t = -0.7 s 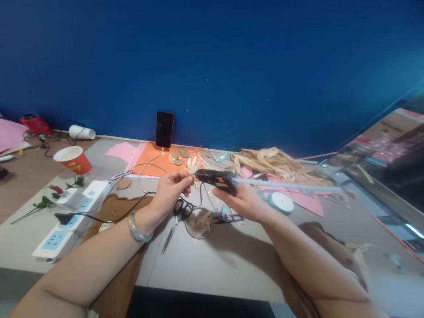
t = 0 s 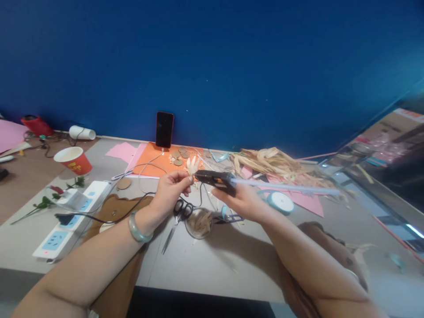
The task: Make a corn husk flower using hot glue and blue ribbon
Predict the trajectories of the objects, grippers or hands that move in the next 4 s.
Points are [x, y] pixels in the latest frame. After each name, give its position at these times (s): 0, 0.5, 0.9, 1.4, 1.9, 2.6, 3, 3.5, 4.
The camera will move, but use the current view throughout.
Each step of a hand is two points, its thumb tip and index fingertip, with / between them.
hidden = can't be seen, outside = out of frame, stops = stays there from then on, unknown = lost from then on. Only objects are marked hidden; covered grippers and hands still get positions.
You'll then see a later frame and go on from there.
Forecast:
black hot glue gun: [217, 179] [221, 176] [232, 164] [219, 179] [230, 175] stops
corn husk flower: [192, 168] [191, 167] [188, 165] [193, 170] [202, 178] stops
left hand: [194, 177]/[191, 179] [194, 176]/[190, 179] [193, 174]/[188, 176] [196, 179]/[191, 180] [207, 188]/[199, 190] [204, 190]/[198, 192] [204, 190]/[198, 193] stops
right hand: [213, 189]/[213, 190] [215, 186]/[215, 185] [230, 170]/[232, 166] [226, 187]/[224, 176] [204, 186]/[202, 185] [203, 187]/[206, 191] [204, 186]/[207, 192] [202, 186]/[204, 191] [202, 187]/[202, 192]

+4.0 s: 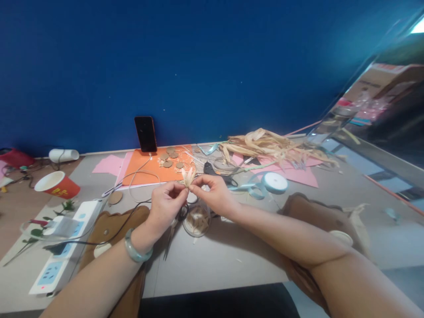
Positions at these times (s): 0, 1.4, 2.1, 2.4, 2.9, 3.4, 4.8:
corn husk flower: [188, 179] [188, 179] [181, 173] [182, 174] [189, 173] [186, 172] [179, 178]
left hand: [189, 190]/[187, 192] [189, 191]/[188, 193] [187, 183]/[183, 186] [187, 184]/[183, 186] [189, 185]/[186, 185] [186, 184]/[187, 182] [188, 187]/[184, 190]

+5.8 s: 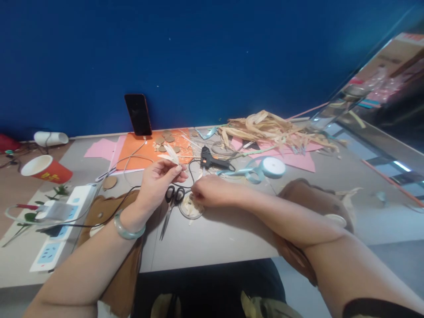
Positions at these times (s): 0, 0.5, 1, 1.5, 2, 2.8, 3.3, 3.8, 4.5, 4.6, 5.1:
corn husk flower: [172, 156] [175, 159] [182, 166] [178, 164] [181, 168] [185, 173] [185, 175] [186, 175] [187, 174] stops
small corn husk petal: hidden [199, 156] [197, 159] [195, 163] [195, 165] [197, 169] [196, 170] [197, 173] [194, 172] stops
left hand: [181, 166]/[175, 167] [187, 169]/[183, 171] [192, 176]/[192, 177] [190, 173]/[188, 174] [190, 176]/[191, 177] [191, 182]/[190, 183] stops
right hand: [198, 198]/[200, 200] [197, 159]/[200, 160] [196, 161]/[199, 163] [199, 165]/[201, 163] [203, 166]/[200, 166] [203, 168]/[207, 166] [201, 171]/[203, 170] [200, 174]/[203, 173] stops

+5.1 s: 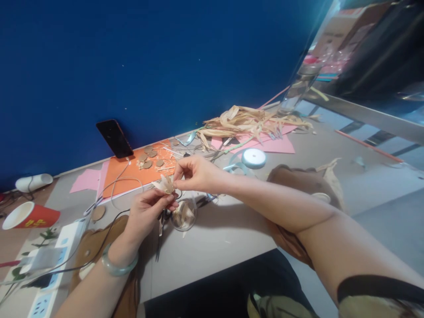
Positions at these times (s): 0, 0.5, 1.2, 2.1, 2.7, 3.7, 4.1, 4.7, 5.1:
black hot glue gun: hidden hidden hidden hidden [191, 165] [190, 136] [179, 163] [175, 172] [173, 174]
corn husk flower: [164, 186] [164, 186] [165, 186] [159, 181] [148, 174] [137, 170] [138, 170] [143, 170] [142, 170]
left hand: [173, 196]/[173, 197] [173, 196]/[174, 196] [173, 196]/[172, 197] [168, 189]/[166, 191] [159, 183]/[156, 185] [146, 176]/[148, 179] [147, 177]/[150, 180] stops
right hand: [173, 186]/[177, 183] [174, 185]/[176, 184] [173, 187]/[175, 185] [169, 186]/[171, 180] [201, 170]/[201, 165] [189, 146]/[188, 146] [178, 173]/[185, 180] [174, 181]/[186, 189] [171, 182]/[182, 187]

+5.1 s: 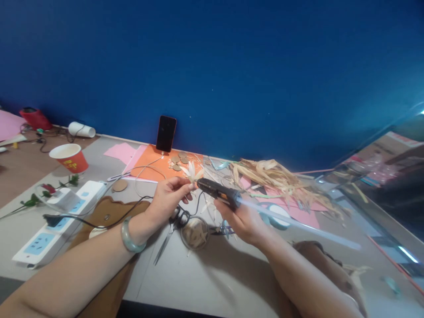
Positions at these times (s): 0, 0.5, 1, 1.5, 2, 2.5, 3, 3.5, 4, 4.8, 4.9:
black hot glue gun: [219, 192] [218, 193] [219, 193] [218, 194] [218, 194] [234, 188] [237, 182] [237, 183] [238, 183] [234, 184] [234, 184]
corn husk flower: [191, 173] [192, 173] [192, 174] [193, 174] [192, 174] [193, 174] [202, 189] stops
left hand: [196, 184]/[194, 187] [197, 184]/[195, 187] [197, 184]/[195, 187] [196, 184]/[194, 188] [196, 184]/[194, 188] [197, 184]/[194, 188] [207, 201]/[201, 203] [208, 203]/[201, 204] [210, 206]/[203, 206] [207, 204]/[201, 205] [206, 204]/[201, 205]
right hand: [217, 199]/[220, 207] [215, 200]/[219, 207] [216, 199]/[219, 205] [216, 201]/[218, 206] [216, 201]/[219, 205] [224, 194]/[226, 206] [213, 195]/[220, 190] [213, 198]/[220, 192] [213, 197]/[219, 194] [210, 199]/[217, 193] [210, 198]/[216, 192]

